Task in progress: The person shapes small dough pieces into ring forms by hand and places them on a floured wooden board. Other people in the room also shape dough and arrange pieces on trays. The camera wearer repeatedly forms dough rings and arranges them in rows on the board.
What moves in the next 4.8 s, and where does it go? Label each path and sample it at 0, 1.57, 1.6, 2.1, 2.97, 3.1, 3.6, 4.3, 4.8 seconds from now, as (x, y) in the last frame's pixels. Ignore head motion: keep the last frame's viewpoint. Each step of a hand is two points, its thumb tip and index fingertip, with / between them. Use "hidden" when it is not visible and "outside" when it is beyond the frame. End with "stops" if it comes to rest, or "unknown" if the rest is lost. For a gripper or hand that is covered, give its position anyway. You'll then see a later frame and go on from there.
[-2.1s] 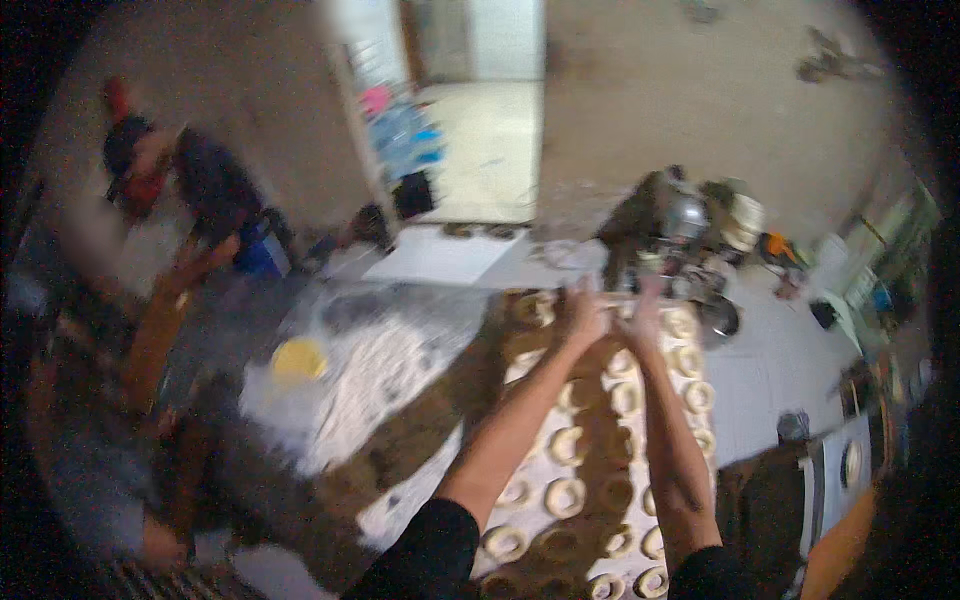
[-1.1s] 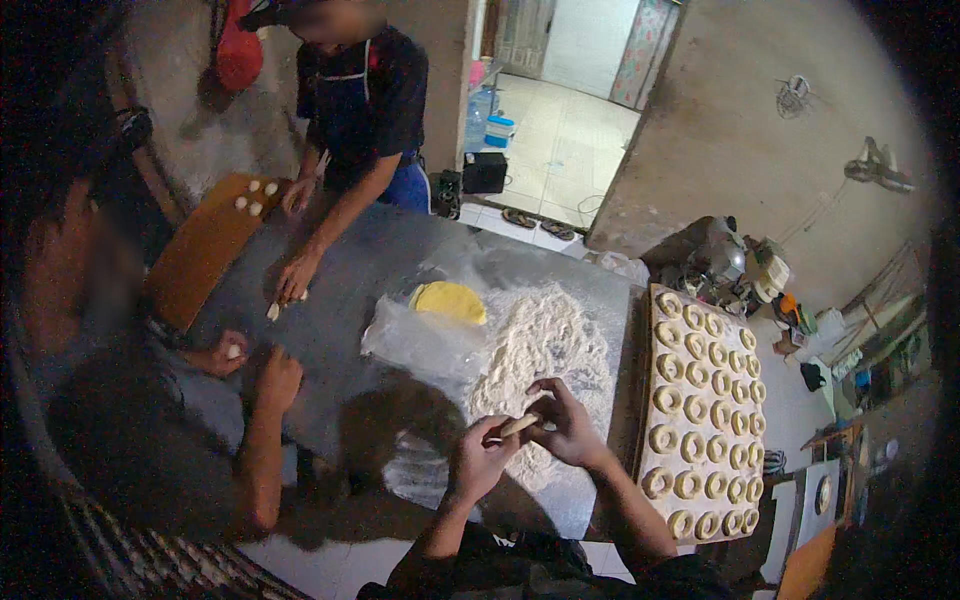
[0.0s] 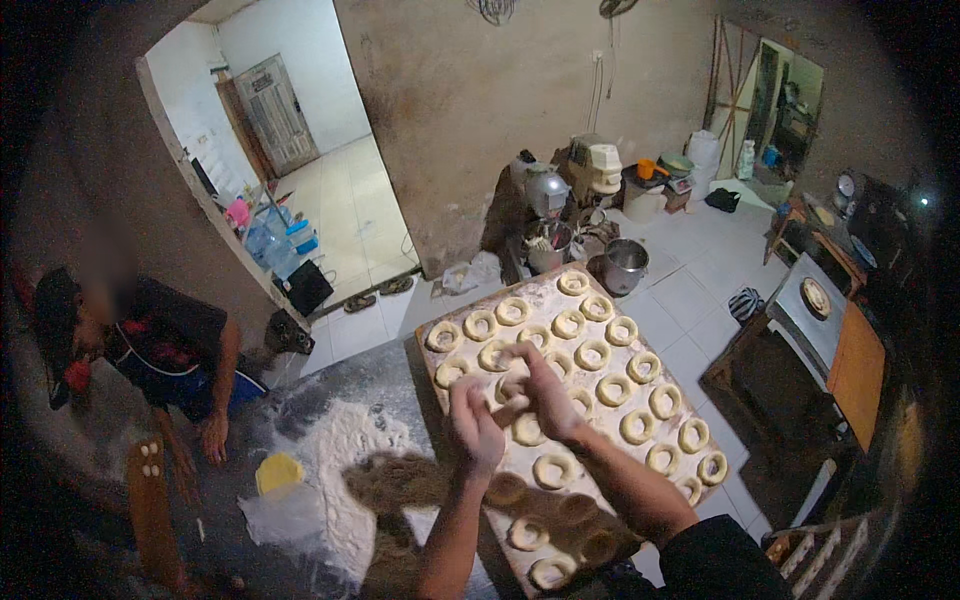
floured wooden board of dough rings: (578, 420) (578, 420) (578, 420) (574, 412) (587, 405) (606, 369) (629, 296) (554, 561) outside
pale dough piece: (507, 399) (545, 293) (545, 293) (545, 293) hidden hidden hidden hidden hidden
left hand: (478, 386)/(483, 378) (515, 303)/(486, 277) (506, 307)/(478, 281) (518, 560)/(505, 565) (515, 547)/(521, 522) (560, 523)/(562, 498) (553, 592)/(543, 580) (680, 548)/(654, 547) outside
right hand: (497, 397)/(488, 364) (578, 281)/(585, 246) (595, 280)/(600, 245) (726, 426)/(722, 442) (747, 367)/(724, 399) (749, 351)/(725, 380) (728, 328)/(707, 346) (596, 341)/(562, 382) (533, 520)/(524, 545)

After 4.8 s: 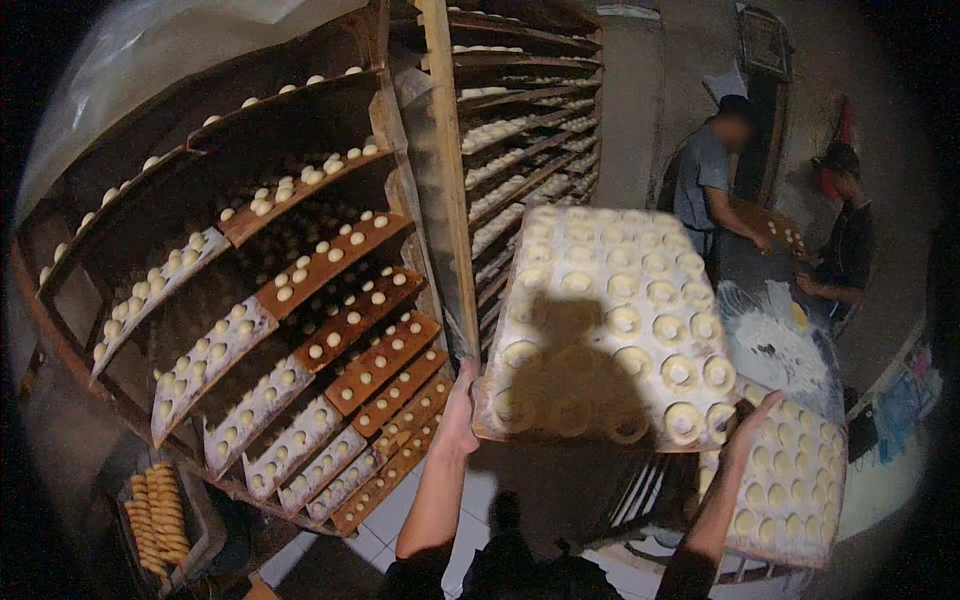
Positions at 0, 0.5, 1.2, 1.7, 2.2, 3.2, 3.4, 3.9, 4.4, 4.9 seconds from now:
floured wooden board of dough rings: (607, 322) (567, 319) (537, 306) (534, 311) (506, 292) hidden hidden hidden hidden hidden
pale dough piece: (736, 363) (736, 363) (736, 363) (736, 363) (736, 363) (736, 363) (736, 363) (736, 363) (740, 404) (751, 317)
pale dough piece: (735, 384) (735, 384) (735, 384) (735, 384) (735, 384) (735, 384) (735, 384) (735, 384) (744, 442) (786, 324)
left hand: (467, 360)/(499, 366) (474, 351)/(478, 370) (537, 377)/(531, 375) (567, 353)/(556, 357) (510, 322)/(500, 318) (459, 297)/(462, 304) (475, 259)/(477, 267) (643, 245)/(651, 251) (755, 374)/(770, 371) (764, 293)/(771, 291)
right hand: (777, 391)/(734, 390) (659, 387)/(676, 390) (635, 302)/(634, 318) (612, 281)/(613, 294) (561, 264)/(564, 274) (513, 255)/(512, 263) (500, 238)/(500, 244) (719, 364)/(725, 378) (761, 409)/(767, 428) (797, 297)/(802, 303)

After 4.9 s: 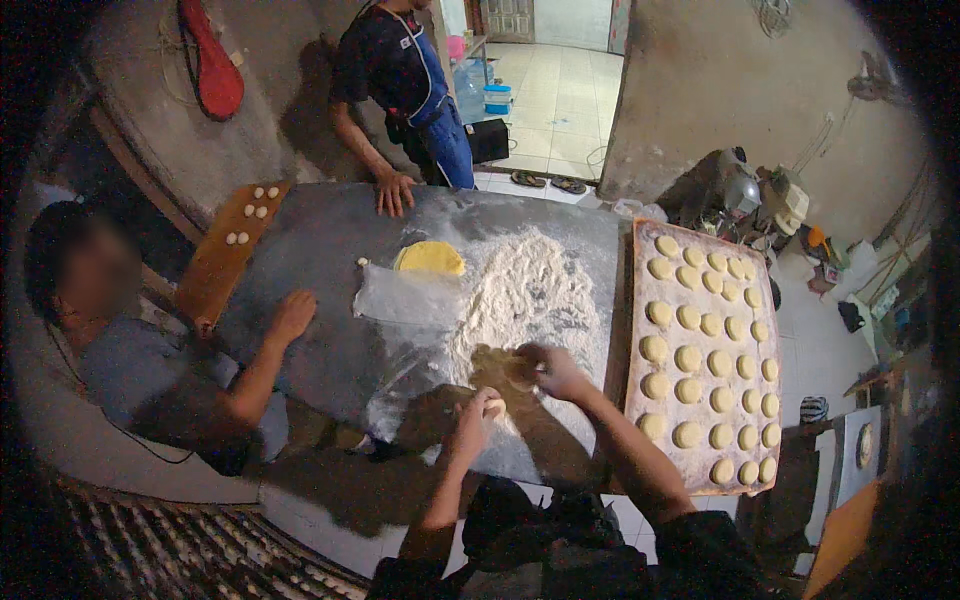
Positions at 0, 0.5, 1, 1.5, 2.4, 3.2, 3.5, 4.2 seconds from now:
pale dough piece: (494, 406) hidden hidden hidden (480, 404) (480, 404) (480, 404) (470, 364)
pale dough piece: (521, 367) (486, 354) (478, 358) (534, 380) (700, 453) (648, 468) stops
pale dough piece: (653, 426) (653, 426) (653, 426) (653, 426) (653, 426) (653, 426) (649, 423) (487, 375)
pale dough piece: (687, 435) (687, 435) (687, 435) (687, 435) (687, 435) (687, 435) (679, 431) (506, 350)
left hand: (500, 409)/(495, 396) (488, 368)/(479, 360) (484, 365)/(475, 344) (530, 380)/(536, 377) (667, 434)/(669, 425) (629, 471)/(622, 428) (658, 421)/(651, 397) (478, 363)/(469, 350)
right hand: (522, 368)/(521, 354) (496, 368)/(504, 348) (480, 375)/(482, 337) (538, 384)/(549, 352) (692, 457)/(694, 414) (644, 467)/(669, 440) (690, 429)/(696, 423) (500, 371)/(495, 349)

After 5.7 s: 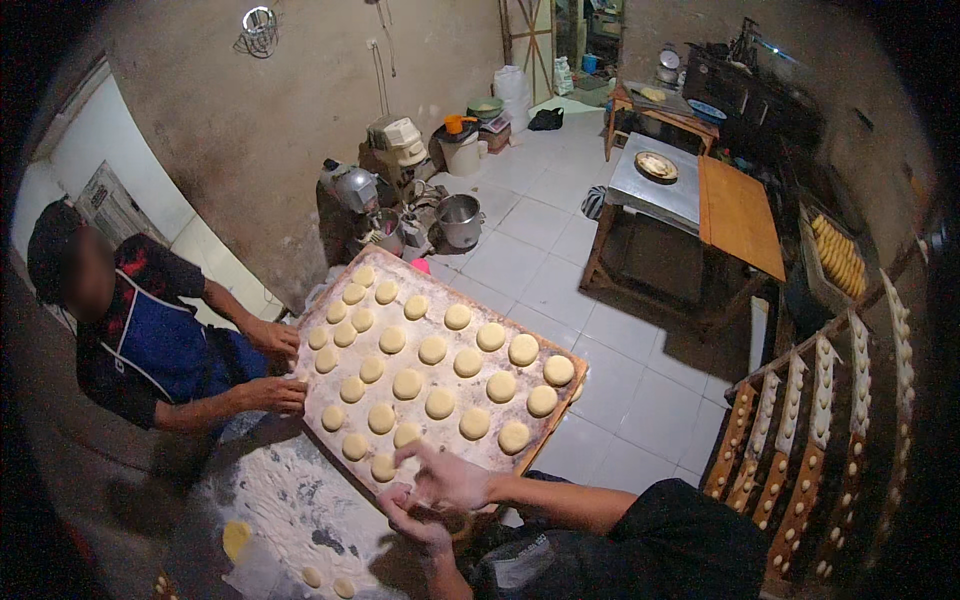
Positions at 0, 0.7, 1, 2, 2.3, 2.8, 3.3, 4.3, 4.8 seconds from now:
pale dough piece: (411, 498) (429, 490) (402, 501) stops
pale dough piece: (312, 576) (312, 576) (312, 576) (312, 576) (305, 570) (274, 556) (296, 560) (402, 461) (417, 445)
pale dough piece: (384, 466) (384, 466) (384, 466) (333, 501) hidden hidden hidden (311, 577) (311, 577)
pale dough piece: (408, 436) (408, 436) (408, 436) (335, 476) (307, 533) hidden hidden (333, 565) (333, 565)
left hand: (399, 501)/(404, 491) (416, 480)/(414, 475) (385, 475)/(357, 476) (352, 495)/(337, 487) (337, 555)/(322, 554) (302, 549)/(303, 543) (322, 544)/(299, 538) (396, 463)/(391, 451) (404, 438)/(368, 434)
right hand: (410, 489)/(399, 467) (418, 479)/(397, 463) (396, 474)/(395, 434) (343, 468)/(327, 449) (314, 532)/(302, 517) (304, 548)/(289, 532) (318, 541)/(299, 525) (416, 462)/(397, 439) (416, 426)/(427, 383)

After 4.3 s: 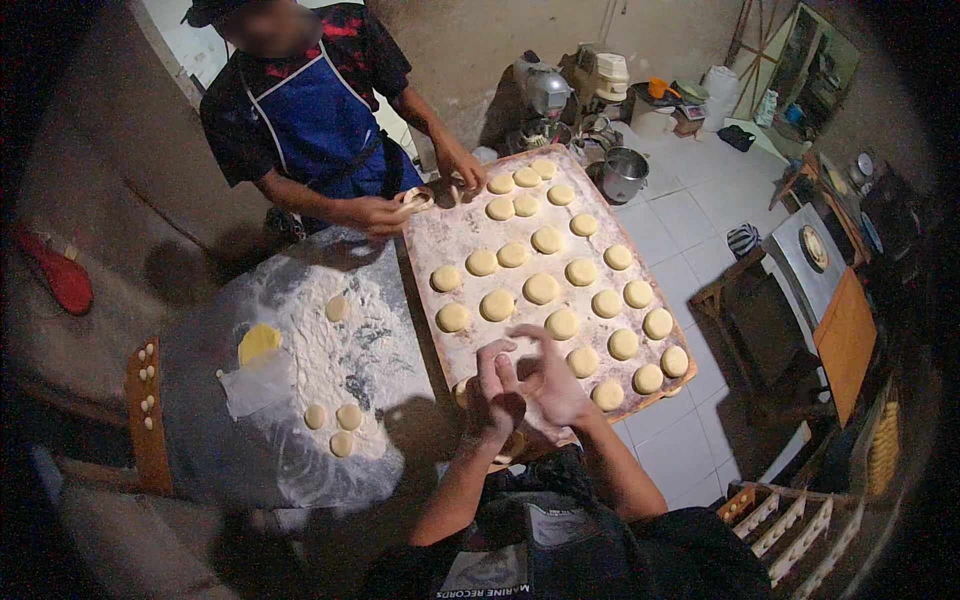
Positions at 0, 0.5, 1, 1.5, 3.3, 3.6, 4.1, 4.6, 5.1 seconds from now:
pale dough piece: (317, 417) (317, 417) (317, 417) (317, 417) (359, 412) (440, 403) (544, 394) (545, 414) hidden
pale dough disc: (561, 322) (561, 322) (561, 322) (423, 352) (309, 393) stops
pale dough disc: (582, 360) (582, 361) (582, 362) (488, 351) hidden hidden (348, 411) stops
left hand: (502, 358)/(502, 343) (513, 337)/(480, 313) (533, 349)/(513, 321) (425, 356)/(410, 339) (331, 393)/(343, 384) (414, 384)/(426, 374) (538, 391)/(528, 373) (540, 428)/(521, 386) (594, 395)/(581, 369)
right hand: (539, 369)/(525, 336) (535, 333)/(565, 299) (596, 365)/(602, 341) (493, 353)/(487, 328) (346, 388)/(340, 371) (450, 388)/(442, 356) (549, 383)/(547, 359) (562, 416)/(573, 370) (644, 384)/(657, 370)

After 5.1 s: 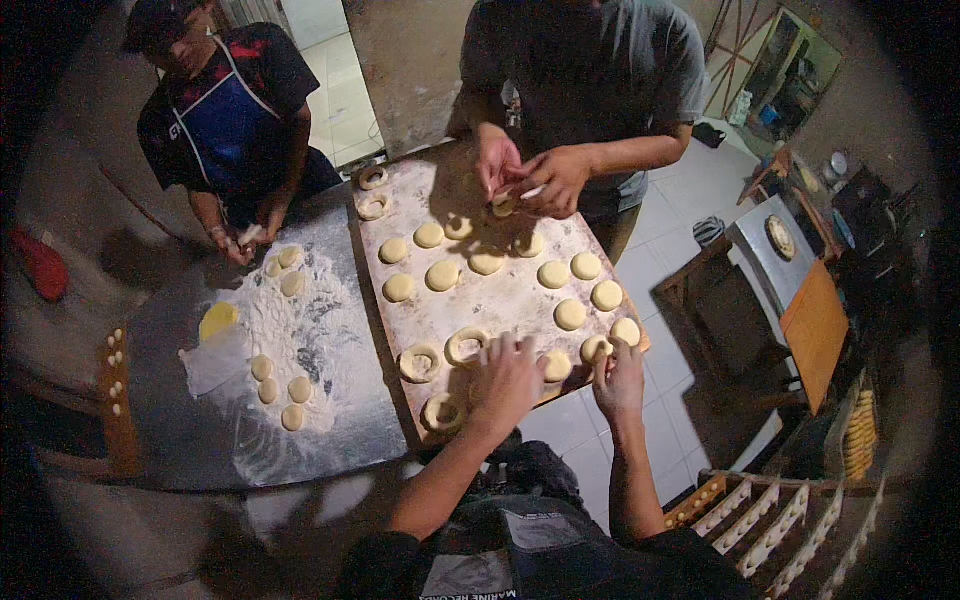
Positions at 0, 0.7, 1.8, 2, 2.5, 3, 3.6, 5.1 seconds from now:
pale dough disc: (555, 366) (299, 366) (289, 351) (289, 351) (289, 351) (289, 351) (289, 351) hidden
pale dough piece: (597, 349) (335, 378) (282, 373) (331, 349) (496, 363) (555, 359) (547, 374) (531, 369)
left hand: (541, 367)/(527, 340) (313, 363)/(308, 350) (287, 370)/(289, 352) (344, 349)/(347, 346) (471, 352)/(473, 341) (536, 350)/(538, 351) (527, 343)/(498, 307) (320, 387)/(320, 382)
right hand: (594, 357)/(608, 344) (355, 379)/(350, 368) (310, 357)/(312, 325) (338, 349)/(339, 319) (521, 353)/(499, 331) (552, 367)/(551, 328) (558, 356)/(587, 318) (340, 384)/(336, 361)

